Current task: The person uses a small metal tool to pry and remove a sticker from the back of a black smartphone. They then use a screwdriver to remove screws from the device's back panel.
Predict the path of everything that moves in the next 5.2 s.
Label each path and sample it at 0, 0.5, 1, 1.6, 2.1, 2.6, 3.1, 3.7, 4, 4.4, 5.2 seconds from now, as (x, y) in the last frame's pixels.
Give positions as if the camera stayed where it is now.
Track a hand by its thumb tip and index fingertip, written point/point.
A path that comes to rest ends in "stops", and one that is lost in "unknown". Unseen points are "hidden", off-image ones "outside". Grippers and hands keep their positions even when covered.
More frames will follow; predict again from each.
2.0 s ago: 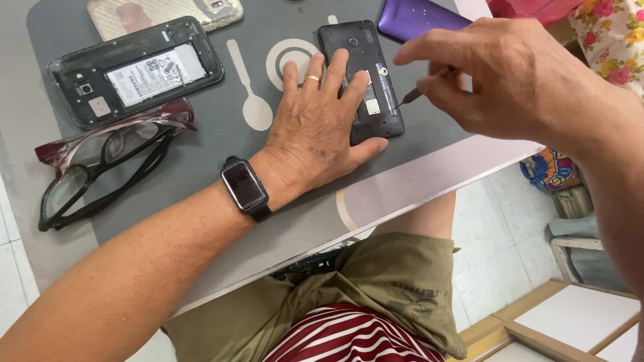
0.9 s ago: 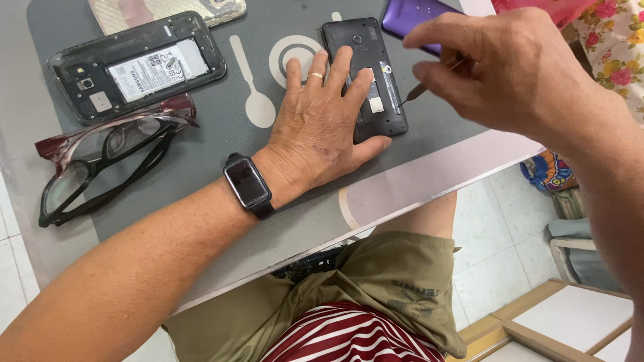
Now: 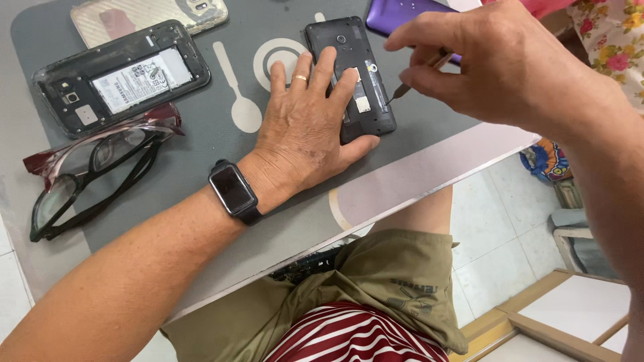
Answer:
small metal screwdriver: (427, 68) (425, 75) (427, 69) (424, 67) (425, 68) (426, 68) (427, 67) (434, 70) (445, 87) (445, 88) (439, 92)
left hand: (374, 143)/(347, 76) (374, 143)/(348, 77) (374, 142)/(347, 77) (374, 142)/(347, 78) (373, 143)/(348, 76) (374, 142)/(348, 75) (375, 143)/(349, 74) (375, 141)/(351, 73) (374, 142)/(350, 72) (374, 141)/(352, 71) (348, 114)/(346, 81)
right hand: (412, 69)/(395, 47) (412, 83)/(385, 71) (409, 64)/(395, 37) (425, 67)/(385, 34) (423, 62)/(391, 37) (412, 67)/(395, 39) (412, 67)/(394, 38) (417, 69)/(398, 32) (433, 83)/(411, 42) (429, 91)/(411, 45) (421, 86)/(404, 69)

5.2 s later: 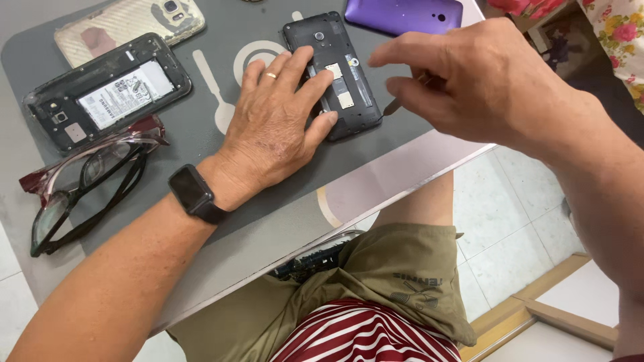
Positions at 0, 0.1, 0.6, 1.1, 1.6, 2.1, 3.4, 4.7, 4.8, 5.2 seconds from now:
left hand: (331, 112)/(324, 78) (331, 114)/(325, 76) (334, 117)/(327, 76) (334, 118)/(327, 75) (333, 116)/(326, 75) (327, 113)/(336, 70) (331, 115)/(334, 77) stops
right hand: (397, 78)/(378, 62) (411, 82)/(364, 62) (408, 84)/(367, 53) (424, 94)/(362, 70) (386, 89)/(380, 63) (401, 82)/(382, 54) (418, 83)/(374, 83) (418, 86)/(373, 71) (399, 79)/(383, 71) (400, 80)/(385, 74)

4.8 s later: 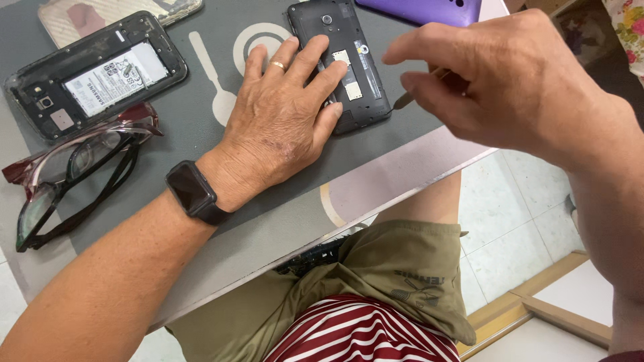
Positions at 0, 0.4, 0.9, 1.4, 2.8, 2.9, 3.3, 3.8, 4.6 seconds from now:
right hand: (412, 70)/(395, 60) (413, 71)/(397, 63) (409, 90)/(385, 59) (428, 77)/(380, 58) (419, 78)/(391, 65) (411, 71)/(399, 65) (417, 77)/(393, 70) (416, 73)/(394, 71) (419, 71)/(390, 64)

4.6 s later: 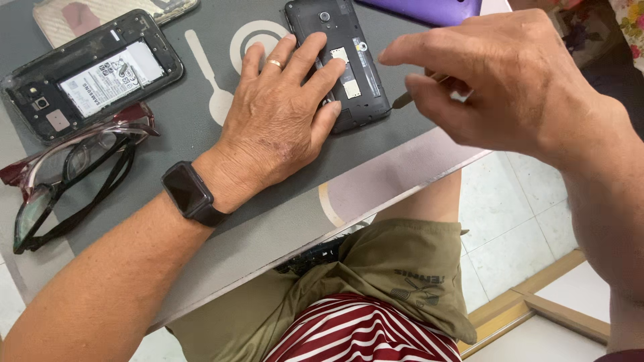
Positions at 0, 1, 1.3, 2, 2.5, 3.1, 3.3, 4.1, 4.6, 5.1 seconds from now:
small metal screwdriver: (430, 82) (431, 82) (431, 81) (428, 87) (421, 92) (416, 89) stops
right hand: (417, 69)/(388, 62) (413, 72)/(388, 59) (409, 72)/(390, 58) (404, 71)/(399, 62) (388, 82)/(383, 76) (397, 80)/(375, 64) (415, 90)/(350, 68) (408, 78)/(362, 62) (380, 68)/(367, 69) (402, 75)/(365, 64)

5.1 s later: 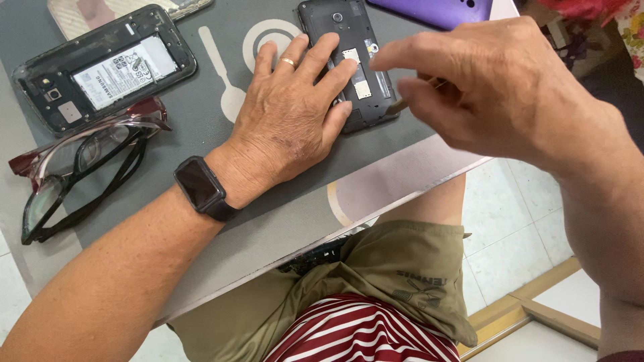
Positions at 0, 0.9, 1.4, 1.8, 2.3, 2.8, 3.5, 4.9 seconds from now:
right hand: (414, 77)/(378, 65) (422, 87)/(365, 74) (391, 79)/(376, 63) (395, 75)/(379, 61) (392, 74)/(380, 59) (418, 80)/(364, 67) (405, 85)/(372, 64) (379, 87)/(372, 57)

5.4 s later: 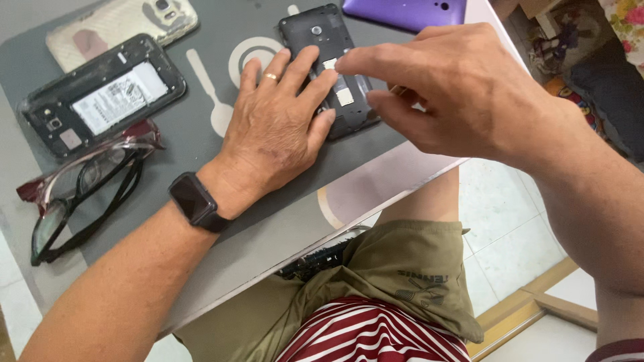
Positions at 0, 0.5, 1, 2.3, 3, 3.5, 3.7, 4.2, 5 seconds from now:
small metal screwdriver: (401, 92) (410, 94) (427, 81) (423, 82) (418, 81) (398, 91) (394, 92) (384, 97) (376, 97)
right hand: (375, 89)/(342, 68) (385, 88)/(343, 70) (410, 72)/(382, 52) (404, 79)/(375, 59) (406, 79)/(374, 55) (383, 85)/(354, 71) (380, 89)/(352, 72) (353, 98)/(345, 71) (360, 84)/(327, 79)

